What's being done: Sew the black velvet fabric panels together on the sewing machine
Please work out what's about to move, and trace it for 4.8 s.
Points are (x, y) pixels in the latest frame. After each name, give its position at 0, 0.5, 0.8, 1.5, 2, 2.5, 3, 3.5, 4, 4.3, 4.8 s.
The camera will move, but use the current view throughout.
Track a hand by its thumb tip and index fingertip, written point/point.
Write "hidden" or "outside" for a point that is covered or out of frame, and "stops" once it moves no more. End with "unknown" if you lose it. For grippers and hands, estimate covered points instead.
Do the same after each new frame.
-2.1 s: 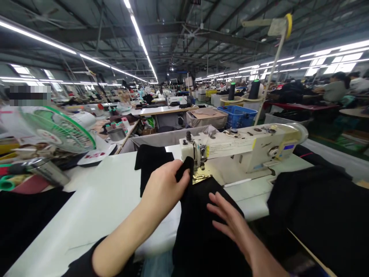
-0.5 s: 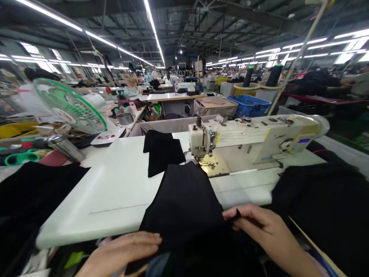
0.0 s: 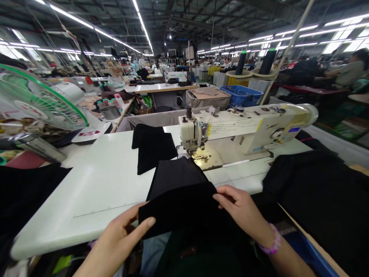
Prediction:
black velvet fabric panel: (179, 196) (175, 205) (179, 195) (176, 201) (181, 200) (176, 206) (176, 207) (185, 206) (175, 191) (175, 192) (170, 194)
left hand: (152, 215)/(150, 210) (198, 196)/(195, 191) (185, 172)/(177, 175) (176, 181)/(172, 185) (180, 185)/(181, 190) (182, 187)/(184, 176) (186, 185)/(184, 187) (173, 217)/(176, 210) (157, 169)/(156, 174) (160, 173)/(159, 169) (150, 174)/(146, 176)
right hand: (214, 196)/(213, 200) (199, 196)/(196, 192) (203, 192)/(203, 176) (205, 187)/(204, 190) (207, 187)/(206, 185) (190, 185)/(190, 187) (190, 185)/(190, 187) (205, 188)/(206, 191) (194, 162)/(197, 165) (193, 164)/(194, 164) (195, 167)/(195, 168)

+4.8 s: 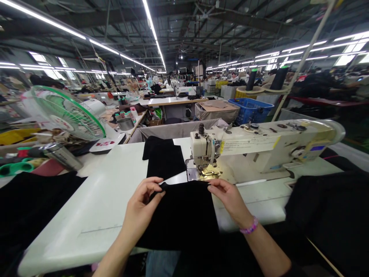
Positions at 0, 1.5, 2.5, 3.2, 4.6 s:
black velvet fabric panel: (182, 215) (198, 223) (212, 236) (208, 226) (195, 221)
left hand: (162, 191)/(158, 194) (166, 196)/(170, 201) (175, 206)/(179, 198) (174, 206)/(174, 201) (167, 198)/(166, 202)
right hand: (208, 186)/(208, 186) (224, 189)/(224, 187) (238, 213)/(236, 209) (235, 189)/(235, 188) unknown

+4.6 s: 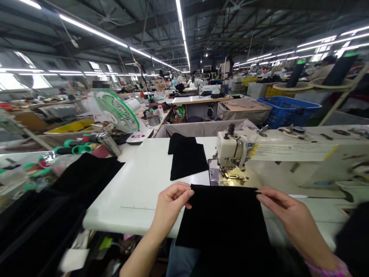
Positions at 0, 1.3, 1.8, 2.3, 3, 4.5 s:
black velvet fabric panel: (222, 219) (235, 220) (244, 218) (207, 204) (209, 216) (211, 176)
left hand: (195, 191)/(193, 194) (189, 188)/(179, 192) (190, 188)/(178, 191) (176, 163)/(169, 164) (214, 179)/(215, 179) (220, 208)/(231, 206)

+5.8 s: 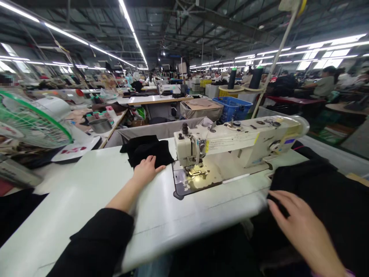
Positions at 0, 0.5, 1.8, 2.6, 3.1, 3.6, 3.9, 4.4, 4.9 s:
black velvet fabric panel: (326, 196) (312, 197) (325, 273) (183, 176) (179, 236) (178, 212) (174, 220) (177, 224) (180, 228)
left hand: (164, 165)/(157, 158) (172, 165)/(172, 161) (252, 205)/(254, 208) unknown
right hand: (272, 205)/(271, 196) (292, 211)/(301, 220) (317, 248)/(290, 216) (333, 169)/(323, 146) (220, 241)/(214, 245) (197, 188)/(197, 189) (197, 190)/(196, 189) (214, 191)/(212, 186) (216, 194)/(216, 188)

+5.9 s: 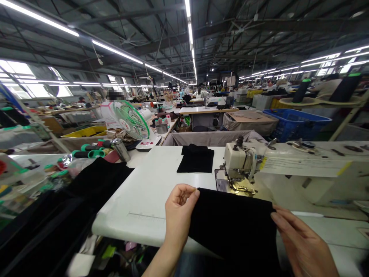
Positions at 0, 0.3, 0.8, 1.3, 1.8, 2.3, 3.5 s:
black velvet fabric panel: (232, 229) (255, 220) (271, 223) (270, 200) (229, 222) (230, 210) (223, 174)
left hand: (200, 191)/(194, 192) (197, 191)/(189, 189) (198, 191)/(189, 189) (204, 159)/(199, 157) (225, 188)/(224, 188) (228, 181)/(228, 177) (233, 206)/(241, 206)
right hand: (274, 214)/(274, 210) (273, 209)/(271, 208) (272, 205)/(272, 208) (258, 232)/(260, 235) (259, 258)/(250, 255) (261, 248)/(249, 246) (243, 206)/(237, 205)

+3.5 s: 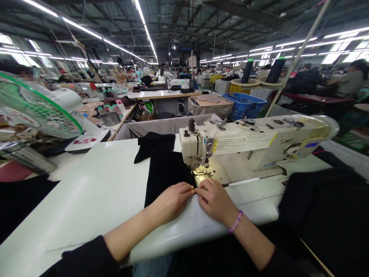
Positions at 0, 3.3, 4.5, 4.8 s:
black velvet fabric panel: (168, 174) (155, 164) stops
black velvet fabric panel: (332, 215) (188, 225) (187, 224) (190, 226)
right hand: (200, 194)/(195, 195) (226, 235)/(226, 244) (219, 195)/(219, 187) (226, 195)/(223, 188)

